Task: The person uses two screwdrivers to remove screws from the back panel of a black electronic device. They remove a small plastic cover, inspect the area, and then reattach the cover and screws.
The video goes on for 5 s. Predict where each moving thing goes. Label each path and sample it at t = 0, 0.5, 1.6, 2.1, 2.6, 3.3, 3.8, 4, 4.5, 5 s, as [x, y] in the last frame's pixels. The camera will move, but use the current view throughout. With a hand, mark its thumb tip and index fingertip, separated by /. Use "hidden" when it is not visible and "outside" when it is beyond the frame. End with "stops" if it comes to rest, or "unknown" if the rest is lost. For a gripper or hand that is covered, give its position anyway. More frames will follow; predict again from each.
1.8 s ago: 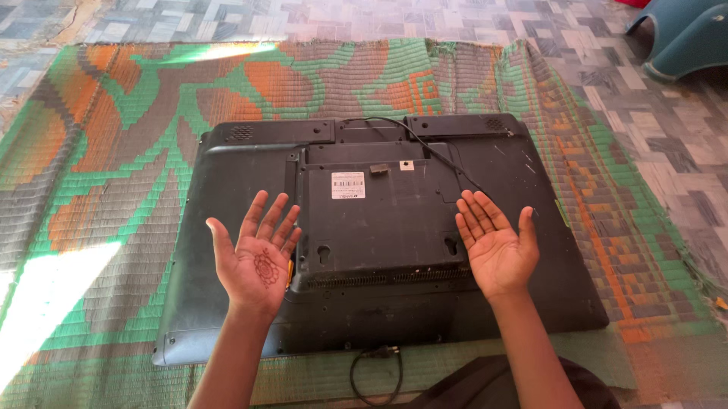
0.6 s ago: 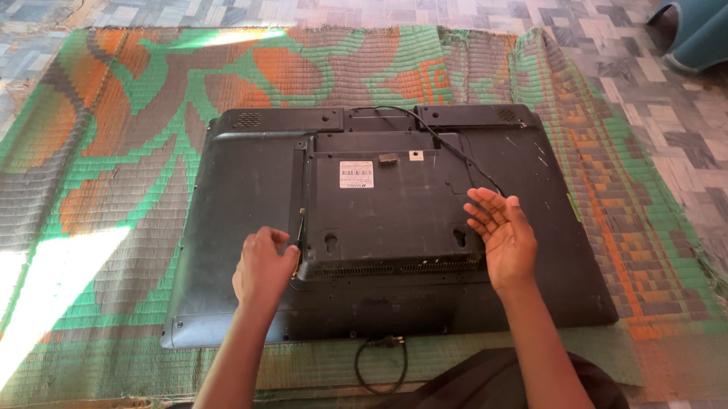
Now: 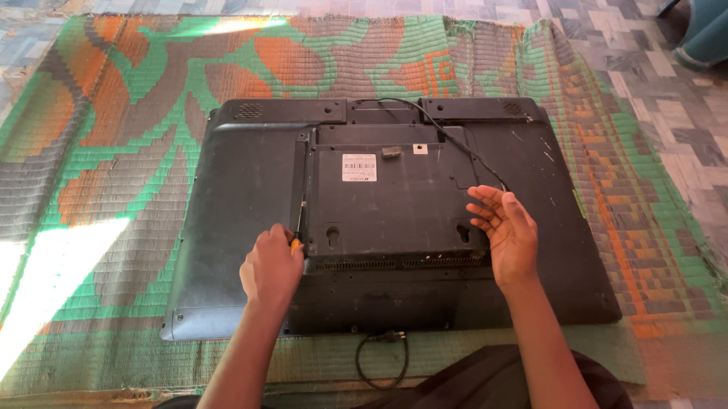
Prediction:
small orange-handled screwdriver: [297, 237] [288, 216] [376, 228] [394, 219] [477, 191] [435, 199] [339, 236] [316, 200] [319, 212] [336, 226]
left hand: [299, 247]/[287, 241] [291, 227]/[280, 223] [379, 233]/[385, 226] [366, 225]/[376, 219] [313, 209]/[317, 207] [352, 223]/[362, 218] [329, 215]/[341, 227] [310, 208]/[326, 216] [322, 218]/[325, 216] [330, 214]/[338, 214]
right hand: [513, 196]/[483, 190] [502, 199]/[481, 195] [399, 248]/[403, 225] [414, 234]/[417, 214] [488, 198]/[491, 184] [440, 212]/[446, 203] [387, 260]/[389, 252] [455, 213]/[453, 211] [523, 212]/[526, 213] [499, 233]/[527, 222]

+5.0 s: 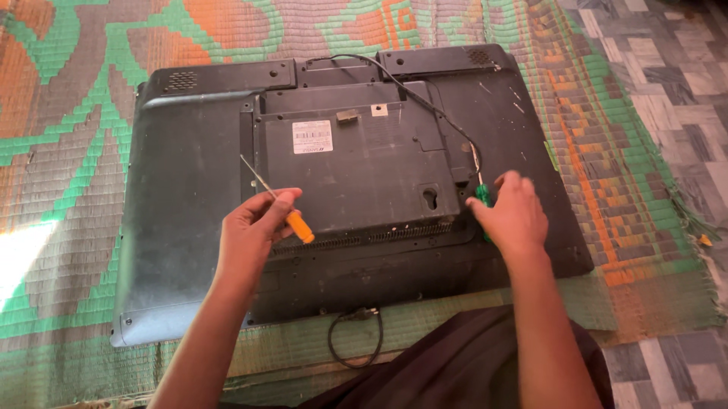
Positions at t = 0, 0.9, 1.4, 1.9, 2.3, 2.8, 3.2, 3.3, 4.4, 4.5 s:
small orange-handled screwdriver: [287, 211] [349, 204] [480, 109] [448, 113] [447, 112] [437, 97] [438, 97] [438, 96] [437, 92] [437, 90]
left hand: [284, 196]/[296, 195] [321, 204]/[333, 200] [309, 211]/[285, 191] [313, 223]/[291, 200] [315, 224]/[292, 198] [316, 223]/[293, 196] [321, 224]/[291, 195] [322, 223]/[292, 193] [327, 229]/[291, 193] [327, 229]/[291, 193]
right hand: [471, 200]/[499, 186] [354, 216]/[355, 197] [482, 105]/[484, 94] [452, 104]/[453, 100] [447, 103]/[451, 102] [431, 92]/[440, 86] [431, 90]/[439, 90] [433, 89]/[439, 90] [431, 89]/[425, 85] [430, 83]/[428, 83]

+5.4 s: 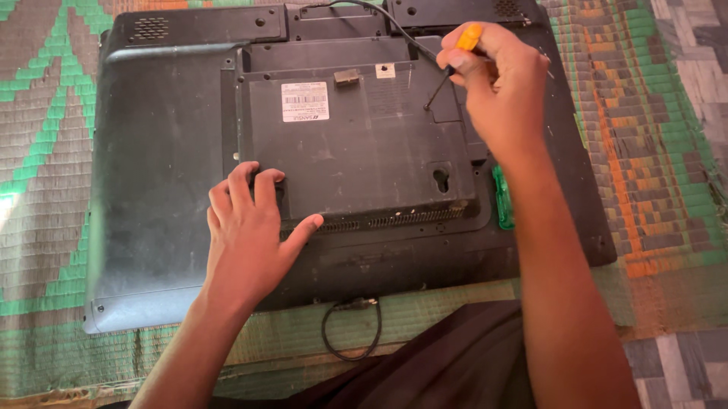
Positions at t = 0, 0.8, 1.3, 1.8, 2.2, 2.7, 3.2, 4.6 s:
small orange-handled screwdriver: [457, 57] [460, 61] [459, 56] [460, 55] [465, 53] [454, 52] [453, 55] [328, 144]
right hand: [456, 45]/[449, 38] [446, 43]/[455, 23] [450, 41]/[462, 22] [466, 46]/[457, 17] [477, 39]/[479, 13] [447, 45]/[455, 11] [464, 48]/[451, 12] [325, 166]/[330, 154]

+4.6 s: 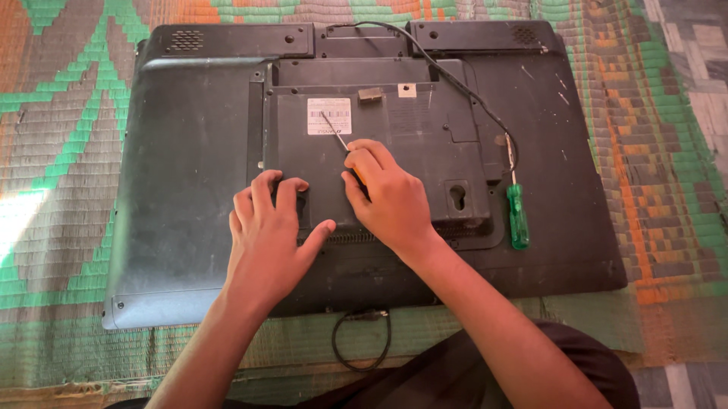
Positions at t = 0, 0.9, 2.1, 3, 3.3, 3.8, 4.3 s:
large green-handled screwdriver: [515, 199] [511, 197] [560, 82] [489, 82] [486, 82] [496, 78] [483, 60]
right hand: [345, 176]/[351, 165] [498, 202]/[526, 191] [566, 78]/[602, 66] [488, 81]/[513, 55] [488, 79]/[509, 51] [504, 76]/[514, 52] [483, 68]/[491, 39]

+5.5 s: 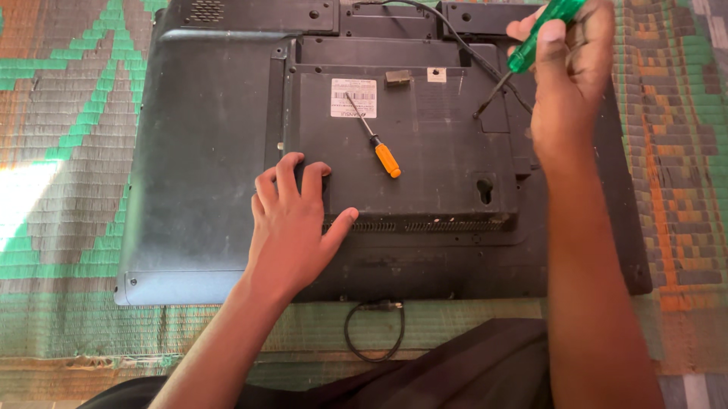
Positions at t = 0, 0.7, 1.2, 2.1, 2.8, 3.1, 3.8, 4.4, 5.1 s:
large green-handled screwdriver: [531, 51] [539, 55] [530, 49] [518, 47] [518, 44] [528, 48] [564, 59] [518, 54] [514, 47]
right hand: [553, 26]/[557, 12] [553, 9]/[548, 24] [538, 6]/[526, 56] [507, 4]/[535, 36] outside/[519, 42] outside/[529, 30] [568, 55]/[579, 37] [513, 58]/[514, 44] [488, 55]/[503, 43]

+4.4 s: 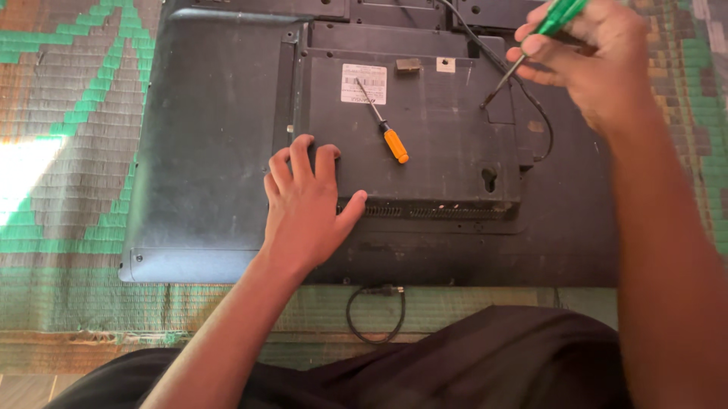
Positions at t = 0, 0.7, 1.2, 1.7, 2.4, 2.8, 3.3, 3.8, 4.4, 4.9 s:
large green-handled screwdriver: [538, 36] [533, 30] [551, 36] [536, 25] [553, 43] [556, 44] [574, 53] [558, 50] [543, 49] [542, 47]
right hand: [532, 41]/[534, 26] [505, 38]/[522, 27] [508, 39]/[539, 46] [494, 16]/[537, 30] [508, 49]/[528, 50] [508, 48]/[538, 57] [548, 24]/[545, 41] [563, 59]/[535, 49] [527, 67]/[523, 49] [515, 58]/[514, 47]

